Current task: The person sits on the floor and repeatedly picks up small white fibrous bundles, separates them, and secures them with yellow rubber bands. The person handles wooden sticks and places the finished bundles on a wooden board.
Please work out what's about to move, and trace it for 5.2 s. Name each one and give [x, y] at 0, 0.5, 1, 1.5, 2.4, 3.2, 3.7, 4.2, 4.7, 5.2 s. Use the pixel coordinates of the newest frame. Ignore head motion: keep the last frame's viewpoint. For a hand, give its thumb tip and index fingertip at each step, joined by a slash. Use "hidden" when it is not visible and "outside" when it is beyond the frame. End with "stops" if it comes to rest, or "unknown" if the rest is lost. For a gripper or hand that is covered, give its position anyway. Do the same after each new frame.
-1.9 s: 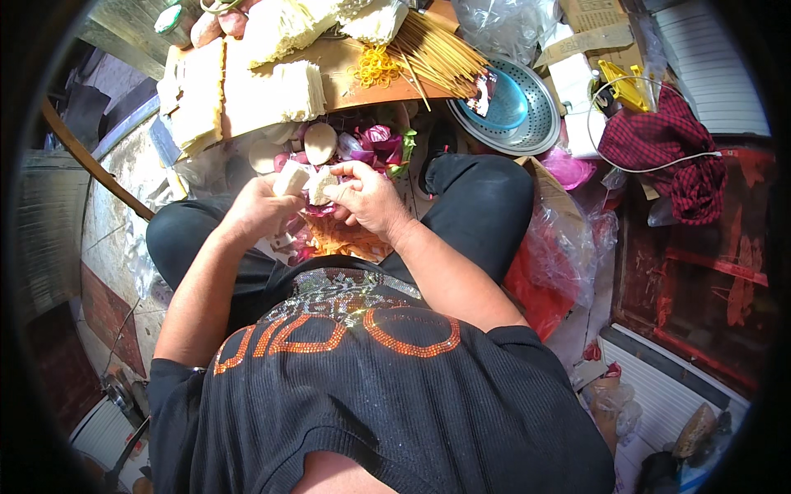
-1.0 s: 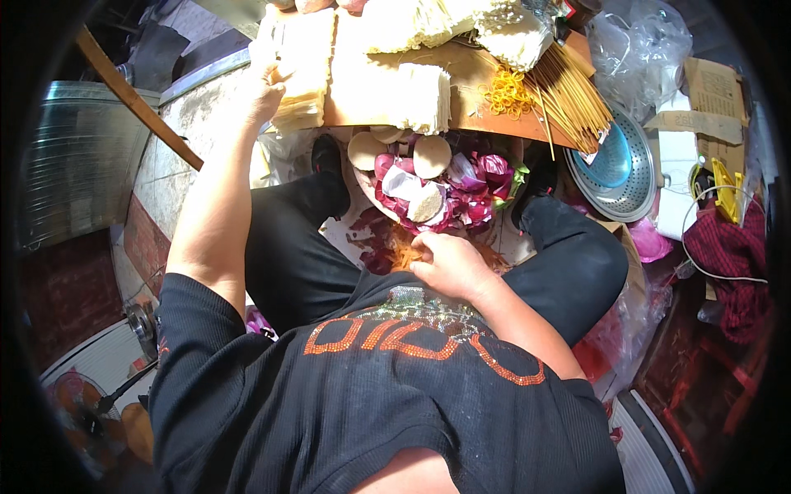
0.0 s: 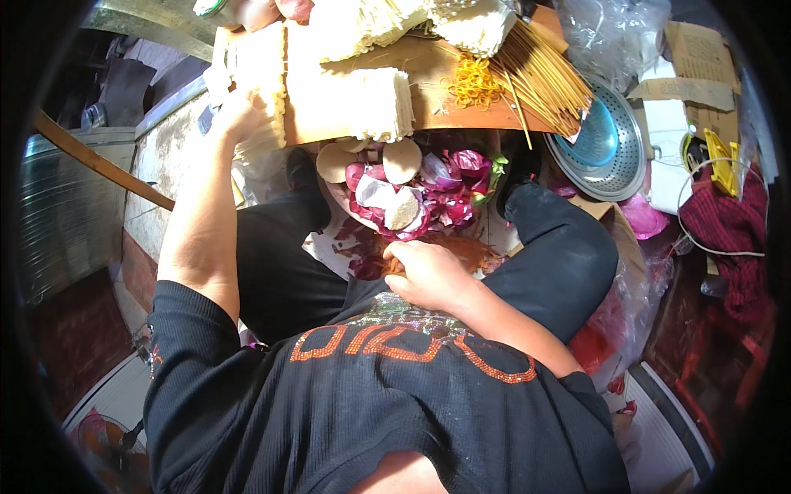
small enoki mushroom bundle: hidden hidden hidden hidden hidden [407, 92] [407, 79] [378, 82] [411, 113] [422, 108]
left hand: [254, 102]/[260, 86] [363, 141]/[376, 107] [356, 125]/[362, 92] [361, 124]/[362, 103] [361, 138]/[384, 111] [358, 131]/[375, 113] [403, 67]/[406, 53] [387, 76]/[402, 79] [418, 125]/[420, 131] [434, 107]/[443, 119]
right hand: [393, 277]/[393, 257] [412, 175]/[419, 159] [392, 115]/[412, 109] [388, 119]/[406, 115] [392, 116]/[400, 108] [396, 94]/[409, 107] [409, 95]/[391, 88] [414, 98]/[417, 87] [408, 109]/[412, 103] [424, 89]/[430, 90]

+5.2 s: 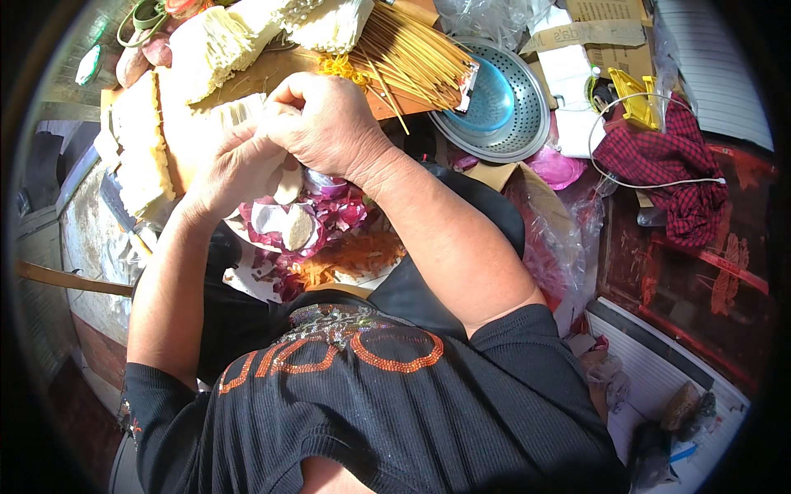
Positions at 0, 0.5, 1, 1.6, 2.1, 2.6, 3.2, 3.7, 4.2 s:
small enoki mushroom bundle: [272, 133] [259, 132] [269, 145] [262, 133] [271, 143] [269, 204] [212, 144] [210, 133] [243, 124]
left hand: [280, 130]/[297, 136] [279, 132]/[292, 111] [273, 133]/[285, 142] [270, 130]/[284, 111] [274, 138]/[287, 122] [267, 197]/[285, 186] [234, 121]/[229, 146] [232, 111]/[239, 133] [265, 122]/[262, 142]
right hand: [269, 114]/[279, 110] [268, 114]/[266, 119] [261, 129]/[275, 116] [263, 109]/[270, 109] [256, 122]/[269, 116] [260, 172]/[263, 167] [265, 93]/[269, 94] [285, 126]/[294, 127] [284, 139]/[292, 137]

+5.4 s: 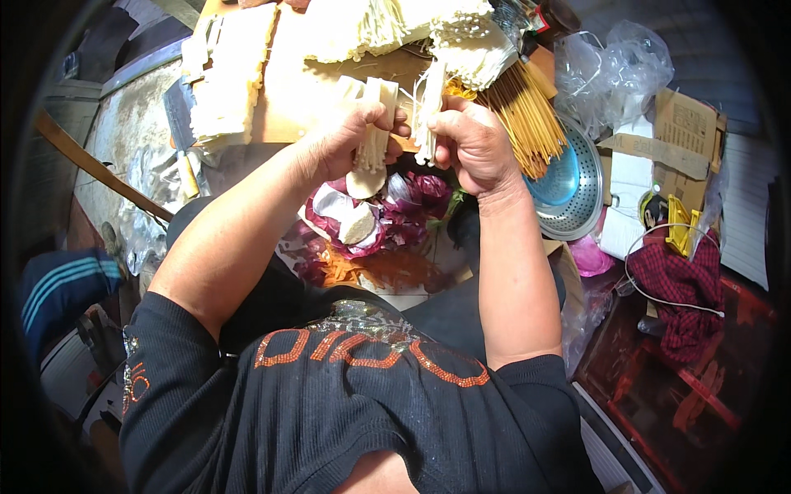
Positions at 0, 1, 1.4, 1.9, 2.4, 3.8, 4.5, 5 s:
small enoki mushroom bundle: [376, 123] [383, 122] [384, 122] [383, 144] [380, 146] [393, 157] [350, 95] [360, 92]
left hand: [388, 119]/[401, 119] [410, 116]/[418, 126] [408, 121]/[417, 130] [399, 150]/[404, 151] [397, 157]/[398, 164] [398, 177]/[404, 154] [371, 89]/[377, 111] [376, 97]/[364, 128]
right hand: [432, 114]/[422, 116] [396, 141]/[405, 134] [396, 146]/[405, 134] [398, 171]/[401, 156] [411, 142]/[420, 121] [391, 148]/[395, 145] [425, 168]/[425, 164] [451, 141]/[460, 132]

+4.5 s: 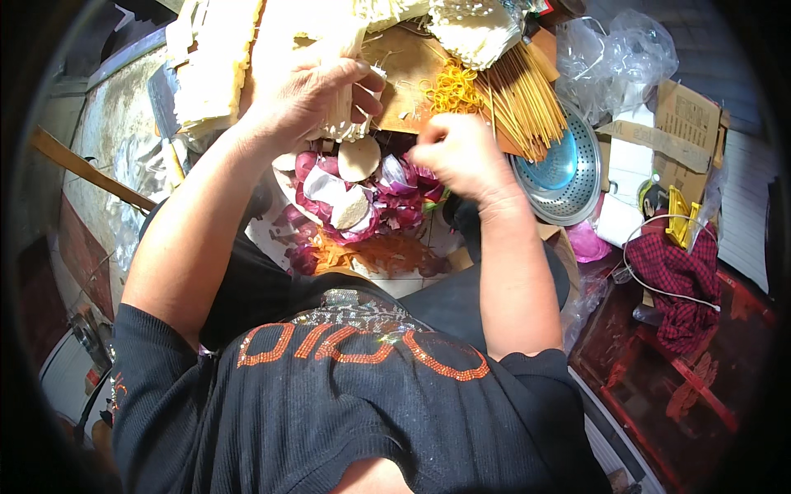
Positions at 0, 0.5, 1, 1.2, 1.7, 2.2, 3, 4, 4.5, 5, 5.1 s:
small enoki mushroom bundle: [342, 72] [354, 68] [353, 67] [361, 65] [399, 85] [378, 75] [390, 104] [399, 118] [389, 133] [357, 118] [255, 60]
yellow rubber band: hidden hidden [452, 100] [452, 104] [422, 102] [410, 95] [396, 103] hidden hidden hidden hidden
left hand: [366, 65]/[372, 89] [371, 74]/[359, 107] [377, 77]/[362, 114] [382, 77]/[368, 111] [408, 100]/[403, 101] [405, 91]/[400, 110] [409, 121]/[406, 135] [391, 163]/[389, 120] [389, 175]/[393, 125] [348, 137]/[348, 103] [274, 64]/[277, 44]
right hand: [423, 150]/[423, 145] [449, 122]/[459, 113] [452, 108]/[456, 109] [452, 102]/[453, 106] [429, 100]/[422, 101] [425, 93]/[397, 92] [385, 105]/[399, 70] [379, 128]/[386, 110] [380, 143]/[376, 128] [379, 146]/[374, 98] [404, 114]/[408, 82]

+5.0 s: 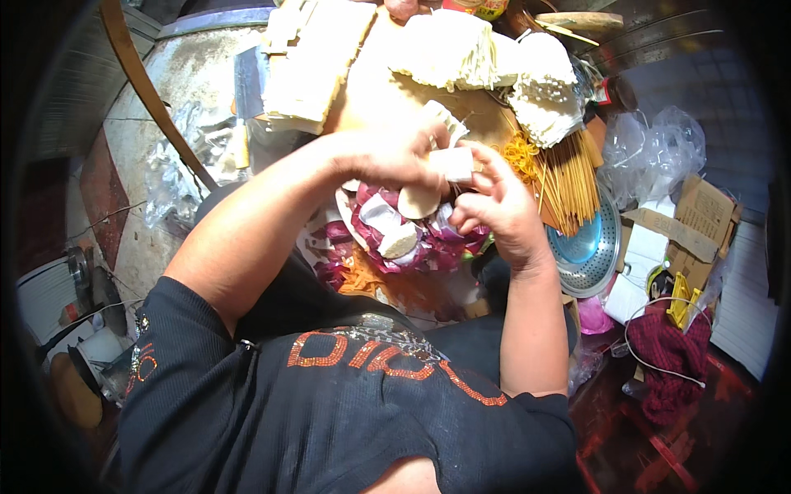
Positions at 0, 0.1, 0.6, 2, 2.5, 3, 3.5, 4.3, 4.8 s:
trimmed enoki mushroom clump: [436, 131] [436, 131] [436, 131] [436, 131] [436, 131] [433, 138] [421, 135] [433, 147] [429, 147]
small enoki mushroom bundle: [445, 164] [366, 80] [305, 37] hidden hidden hidden hidden hidden hidden
left hand: [437, 179]/[438, 148] [386, 92]/[386, 72] [313, 57]/[318, 42] [379, 266]/[390, 247] [383, 144]/[388, 126] [417, 136]/[417, 95] [423, 137]/[415, 124] [420, 151]/[421, 137] [410, 160]/[425, 151]
right hand: [465, 195]/[463, 151] [486, 174]/[489, 144] [418, 226]/[417, 200] [397, 291]/[396, 268] [439, 242]/[440, 225] [446, 160]/[454, 159] [428, 147]/[430, 155] [434, 154]/[456, 151] [427, 153]/[451, 148]

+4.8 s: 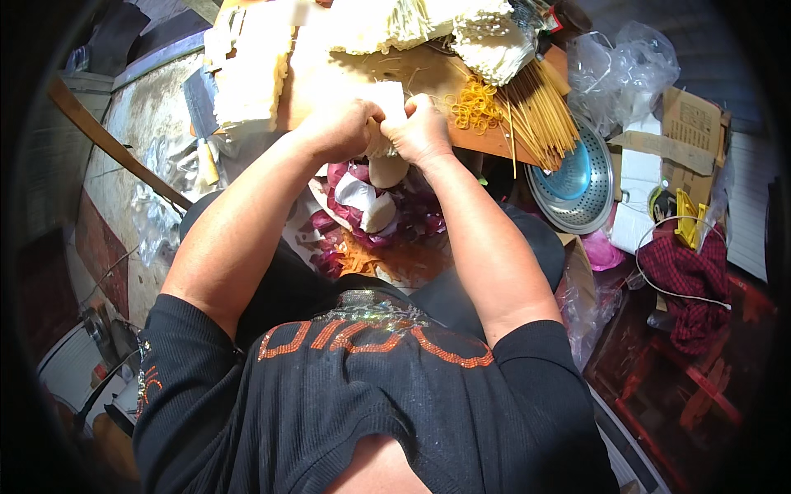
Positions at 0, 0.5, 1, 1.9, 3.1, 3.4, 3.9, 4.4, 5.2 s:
small enoki mushroom bundle: [393, 111] [412, 98] [422, 102] [391, 100] [411, 115] [412, 121] [406, 110] [410, 118] [414, 112]
left hand: [365, 133]/[380, 120] [352, 102]/[364, 94] [375, 35]/[416, 66] [412, 106]/[408, 106] [428, 146]/[431, 105] [430, 143]/[431, 121] [417, 132]/[415, 101] [418, 141]/[428, 86] [421, 146]/[421, 81]
right hand: [382, 122]/[406, 112] [406, 102]/[406, 90] [427, 112]/[413, 83] [405, 114]/[422, 85] [408, 123]/[410, 120] [409, 123]/[417, 120] [396, 117]/[402, 108] [415, 103]/[412, 112] [409, 107]/[413, 107]

